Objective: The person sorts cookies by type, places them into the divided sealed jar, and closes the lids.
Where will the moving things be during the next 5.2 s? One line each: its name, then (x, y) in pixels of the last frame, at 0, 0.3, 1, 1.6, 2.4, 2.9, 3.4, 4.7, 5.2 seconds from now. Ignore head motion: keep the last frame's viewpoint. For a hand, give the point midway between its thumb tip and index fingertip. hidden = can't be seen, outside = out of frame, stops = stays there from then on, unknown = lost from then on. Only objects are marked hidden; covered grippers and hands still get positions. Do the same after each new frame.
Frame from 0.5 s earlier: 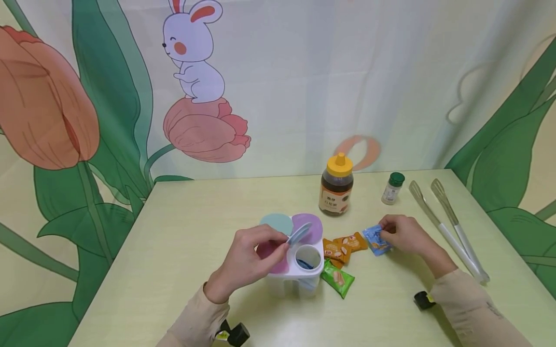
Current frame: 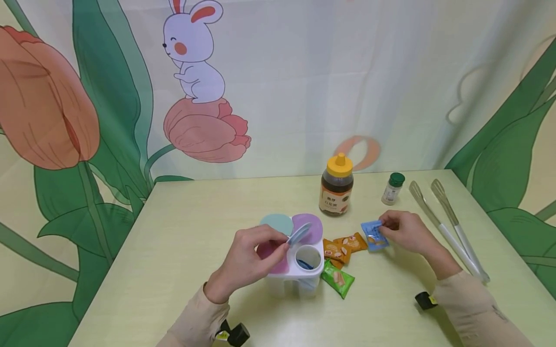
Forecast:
blue cookie packet: (374, 235) (371, 234) (363, 230) (356, 231) (351, 231) (348, 233) (343, 235) (327, 241) (318, 243)
right hand: (371, 223) (368, 223) (362, 221) (356, 222) (352, 223) (349, 224) (346, 227) (332, 233) (324, 236)

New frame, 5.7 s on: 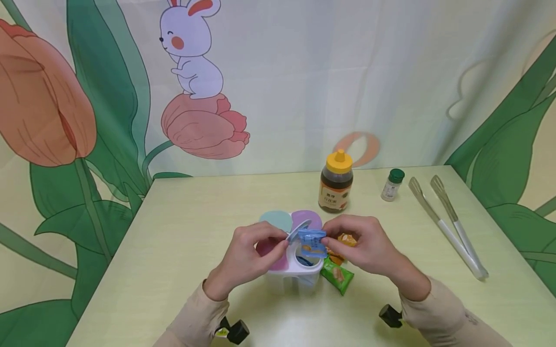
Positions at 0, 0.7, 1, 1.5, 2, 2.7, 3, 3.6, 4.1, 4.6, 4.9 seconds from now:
blue cookie packet: (313, 244) (310, 246) (309, 248) (307, 250) (306, 253) (306, 255) stops
left hand: (288, 238) (288, 238) (289, 237) (289, 238) (288, 237) (289, 237) (289, 237) (291, 233) (295, 239) (297, 245) (297, 247)
right hand: (319, 235) (316, 238) (317, 238) (315, 241) (315, 242) (312, 251) (312, 255) (319, 254) (318, 251) (315, 255) (311, 256)

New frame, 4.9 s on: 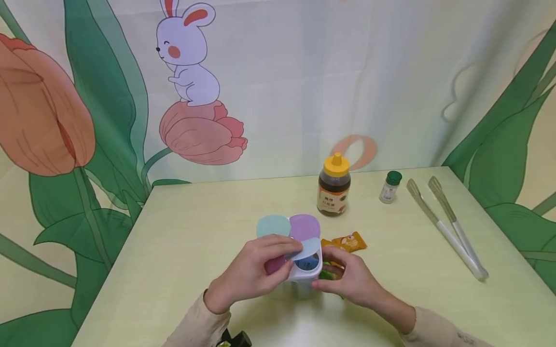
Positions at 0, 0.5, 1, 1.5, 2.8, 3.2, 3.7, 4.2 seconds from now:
left hand: (295, 251) (298, 257) (300, 262) (307, 265) (289, 248) (273, 235) (258, 220) (270, 232)

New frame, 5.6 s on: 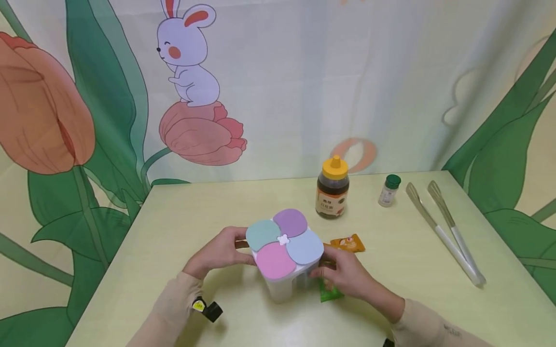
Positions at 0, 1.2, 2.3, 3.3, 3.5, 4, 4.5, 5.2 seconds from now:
left hand: (265, 247) (266, 253) (268, 253) (258, 239) (262, 241) (278, 243) (288, 244) (298, 249)
right hand: (306, 257) (307, 229) (306, 226) (318, 234) (319, 234) (321, 236) stops

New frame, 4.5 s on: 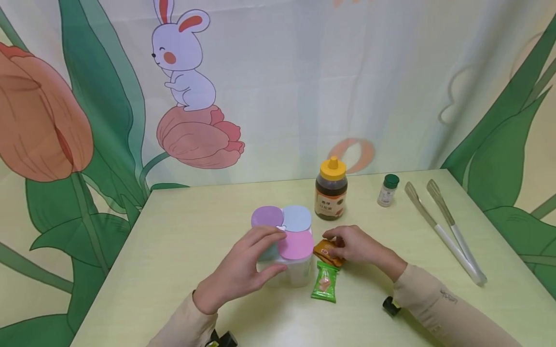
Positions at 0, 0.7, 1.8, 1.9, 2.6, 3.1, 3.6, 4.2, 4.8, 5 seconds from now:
left hand: (286, 246) (296, 251) (296, 245) (296, 245) (297, 246) (294, 245) (296, 245) (284, 244) (283, 236) (280, 232)

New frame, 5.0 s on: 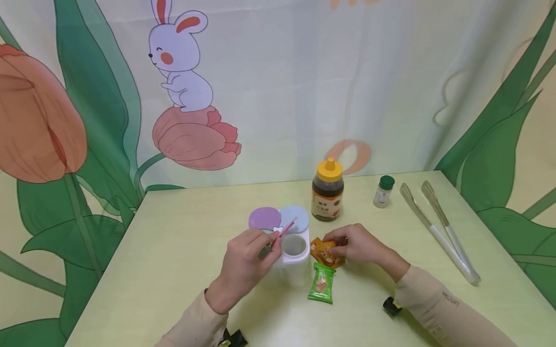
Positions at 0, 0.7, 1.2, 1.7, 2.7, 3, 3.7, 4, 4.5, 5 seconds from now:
orange cookie packet: (325, 251) (325, 249) (325, 247) (329, 241) (331, 229) (331, 228) (326, 227) (324, 226) (319, 225) (317, 225)
right hand: (322, 242) (326, 243) (328, 240) (328, 233) (328, 222) (329, 221) (325, 218) (325, 218) (322, 217) (319, 218)

